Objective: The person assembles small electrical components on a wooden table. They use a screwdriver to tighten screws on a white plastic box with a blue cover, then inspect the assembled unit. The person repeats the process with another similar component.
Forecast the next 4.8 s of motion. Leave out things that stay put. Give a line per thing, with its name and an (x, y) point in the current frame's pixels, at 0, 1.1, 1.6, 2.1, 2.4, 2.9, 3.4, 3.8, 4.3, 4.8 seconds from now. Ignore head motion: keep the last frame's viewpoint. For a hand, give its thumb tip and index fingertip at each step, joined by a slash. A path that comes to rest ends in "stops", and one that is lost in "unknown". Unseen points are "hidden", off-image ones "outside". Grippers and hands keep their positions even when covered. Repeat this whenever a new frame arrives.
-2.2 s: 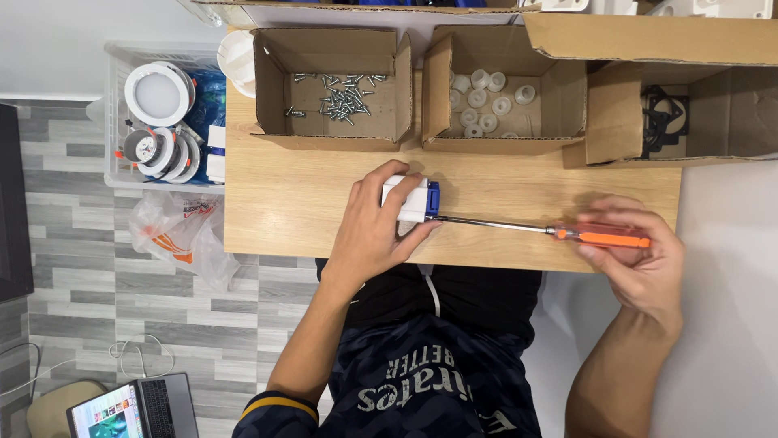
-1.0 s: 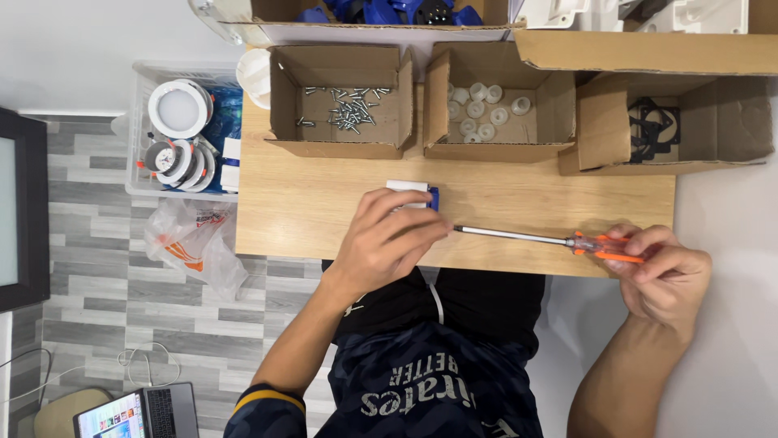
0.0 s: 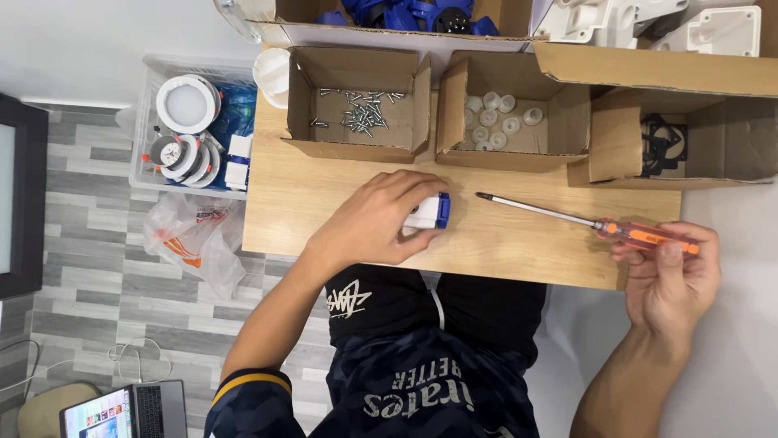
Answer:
orange-handled screwdriver: (603, 226) (570, 234) (566, 240) stops
left hand: (440, 235)/(447, 189) (460, 235)/(455, 199) (458, 236)/(457, 204) (458, 235)/(455, 205) (458, 232)/(454, 206) (457, 234)/(454, 207) (440, 237)/(456, 204) stops
right hand: (674, 242)/(667, 232) (643, 234)/(632, 232) (639, 226)/(607, 251) (611, 246)/(602, 250) (592, 259)/(601, 249) (599, 247)/(597, 237) (608, 225)/(587, 235) (598, 253)/(613, 241) (604, 240)/(598, 240) (610, 250)/(605, 221)

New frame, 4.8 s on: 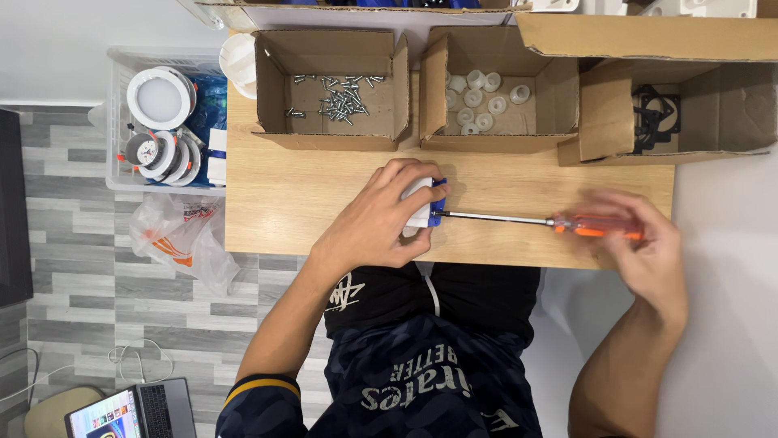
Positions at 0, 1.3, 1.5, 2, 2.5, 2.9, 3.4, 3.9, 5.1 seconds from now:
orange-handled screwdriver: (554, 223) (555, 226) (559, 221) (557, 225) (561, 227) (560, 227) (576, 224) (583, 216) (578, 216)
white plastic box: (416, 202) (415, 202) (415, 202) (416, 201) (416, 203) (416, 203) (415, 218) (407, 211) (419, 198)
blue socket cover with black core: (438, 202) (437, 202) (437, 202) (438, 202) (438, 203) (438, 203) (436, 219) (435, 213) (442, 197)
left hand: (425, 229)/(441, 195) (425, 228)/(442, 192) (426, 228)/(440, 194) (424, 228)/(441, 194) (426, 229)/(440, 195) (427, 230)/(439, 195) (451, 241)/(451, 202) (380, 146)/(398, 148) (451, 225)/(437, 193)
right hand: (603, 231)/(597, 202) (604, 215)/(592, 207) (603, 222)/(608, 205) (612, 213)/(592, 215) (593, 253)/(614, 226) (596, 244)/(606, 232) (610, 246)/(630, 241) (622, 240)/(640, 233) (643, 225)/(640, 216)

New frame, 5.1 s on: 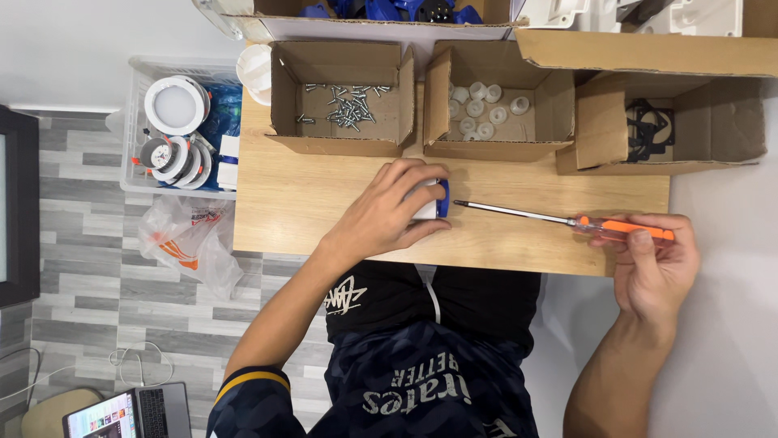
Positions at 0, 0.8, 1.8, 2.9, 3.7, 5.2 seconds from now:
orange-handled screwdriver: (576, 223) (562, 227) stops
left hand: (452, 226)/(439, 196) (450, 220)/(444, 198) (436, 220)/(444, 199) (432, 220)/(443, 200) stops
right hand: (638, 231)/(636, 223) (620, 232)/(618, 225) (592, 245)/(603, 236) (600, 226)/(579, 231) (598, 225)/(587, 225) (602, 233)/(596, 216)

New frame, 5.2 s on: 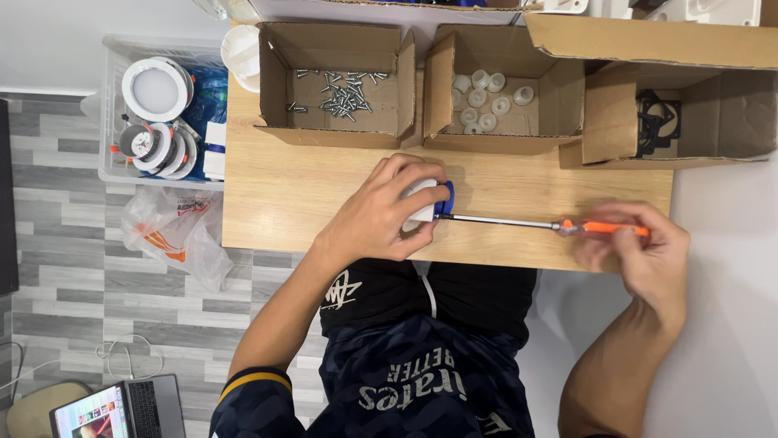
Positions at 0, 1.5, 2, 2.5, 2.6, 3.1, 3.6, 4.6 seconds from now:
orange-handled screwdriver: (560, 226) (561, 230) (563, 233) (581, 241) (583, 240) (579, 239) (588, 232) (590, 229)
left hand: (431, 218)/(446, 195) (433, 219)/(446, 195) (434, 219)/(447, 195) (433, 220)/(446, 197) (433, 221)/(445, 201) (441, 221)/(441, 223) (390, 107)/(385, 99) (444, 232)/(447, 210)
right hand: (606, 229)/(600, 211) (609, 229)/(592, 220) (611, 247)/(604, 218) (618, 266)/(637, 259) (620, 265)/(640, 258) (613, 261)/(635, 253) (630, 243)/(637, 228) (655, 235)/(644, 225)

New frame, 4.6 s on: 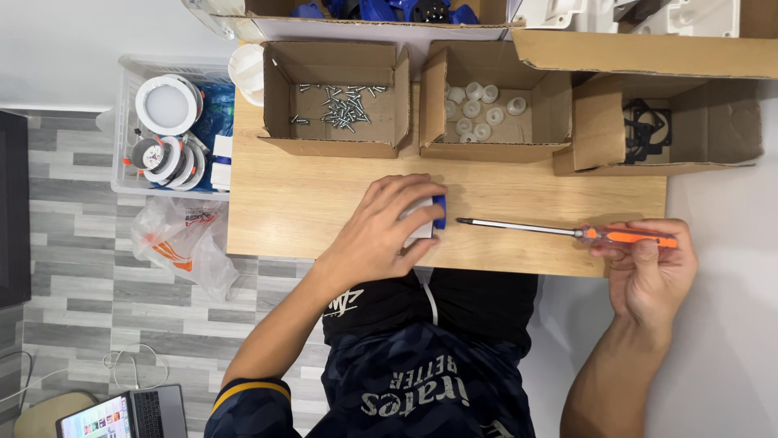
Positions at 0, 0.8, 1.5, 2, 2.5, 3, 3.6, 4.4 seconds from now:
orange-handled screwdriver: (582, 234) (565, 239) (558, 239) (555, 233) (556, 233) (556, 235) (557, 236) (553, 244)
right hand: (645, 238)/(635, 229) (627, 241)/(624, 235) (602, 240)/(608, 238) (607, 237)/(603, 215) (592, 247)/(609, 231) (600, 221)/(590, 230) (596, 248)/(597, 214) (598, 241)/(583, 227)

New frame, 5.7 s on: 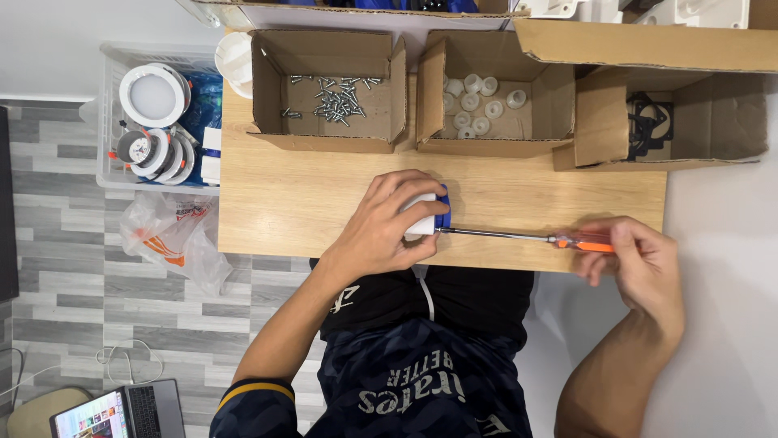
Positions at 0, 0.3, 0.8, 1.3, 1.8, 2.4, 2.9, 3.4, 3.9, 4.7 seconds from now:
orange-handled screwdriver: (557, 240) (561, 237) (561, 237) (565, 243) (596, 215) (554, 211) stops
white plastic box: (418, 213) (419, 213) (418, 214) (418, 213) (418, 209) (415, 220) (419, 220) (371, 194) stops
blue socket cover with black core: (442, 212) (443, 212) (444, 211) (443, 210) (445, 209) (445, 221) (450, 223) (455, 223) (469, 234) (502, 224)
small silver screw: (439, 230) (441, 230) (441, 231) (442, 230) (452, 238) hidden hidden hidden hidden hidden
black rubber gasket: hidden hidden hidden hidden hidden hidden hidden (453, 216) (466, 217) (483, 222)
left hand: (437, 230)/(444, 210) (437, 231)/(444, 211) (434, 235)/(440, 222) (433, 228)/(440, 231) (449, 234)/(444, 235) (334, 117)/(340, 104) (433, 206)/(431, 180) (377, 180)/(384, 166) (456, 207)/(464, 202) (479, 224)/(481, 216)
right hand: (606, 229)/(585, 230) (595, 258)/(617, 233) (595, 255)/(613, 237) (607, 256)/(626, 247) (637, 235)/(665, 238) (575, 235)/(595, 225) (444, 255)/(455, 192) (443, 245)/(454, 190) (450, 249)/(473, 201) (466, 246)/(518, 195)

